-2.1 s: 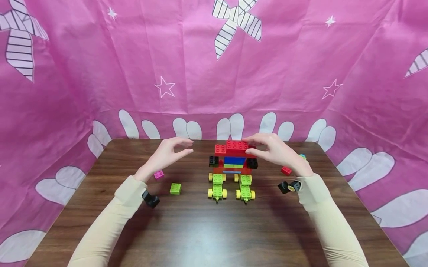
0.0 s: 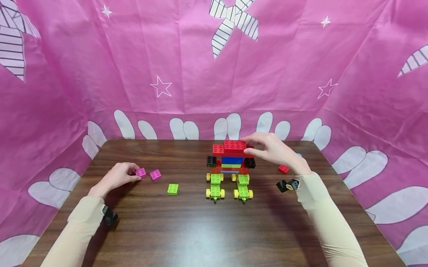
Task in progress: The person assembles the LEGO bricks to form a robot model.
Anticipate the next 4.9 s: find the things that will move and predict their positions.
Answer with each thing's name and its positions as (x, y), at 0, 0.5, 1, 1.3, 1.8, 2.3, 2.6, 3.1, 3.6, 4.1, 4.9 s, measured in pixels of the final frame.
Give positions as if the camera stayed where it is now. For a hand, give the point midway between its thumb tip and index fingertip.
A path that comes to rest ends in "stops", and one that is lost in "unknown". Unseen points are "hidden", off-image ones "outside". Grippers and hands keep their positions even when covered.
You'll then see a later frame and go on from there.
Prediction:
pink square LEGO brick: (140, 173) (147, 161) (164, 153) (174, 150) (191, 143) (201, 139) (207, 139) (212, 142) (212, 144) stops
left hand: (141, 176) (149, 164) (165, 156) (176, 152) (193, 145) (203, 141) (209, 141) (215, 144) (215, 146) stops

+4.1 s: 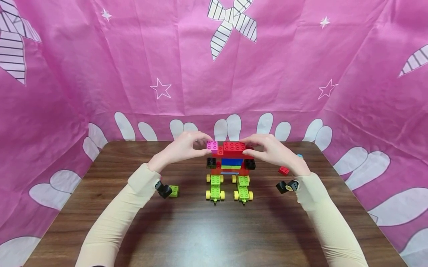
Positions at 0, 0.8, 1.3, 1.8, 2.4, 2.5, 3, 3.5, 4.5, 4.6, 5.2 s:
left hand: (215, 148) (216, 148) (216, 148) (217, 148) (218, 148) (218, 148) (217, 147) (217, 148) (191, 153) (186, 155) (159, 172)

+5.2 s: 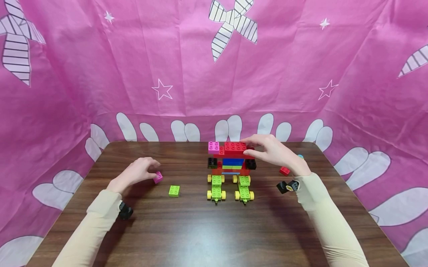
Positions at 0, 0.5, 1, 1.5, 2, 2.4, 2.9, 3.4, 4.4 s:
pink square LEGO brick: (158, 177) (158, 176) (158, 174) (163, 165) (173, 153) (180, 147) (191, 142) (203, 139) (208, 141)
left hand: (160, 172) (160, 177) (161, 177) (165, 168) (175, 156) (183, 149) (194, 143) (205, 141) (210, 143)
right hand: (247, 149) (247, 149) (245, 148) (233, 148) (226, 149) (222, 149) stops

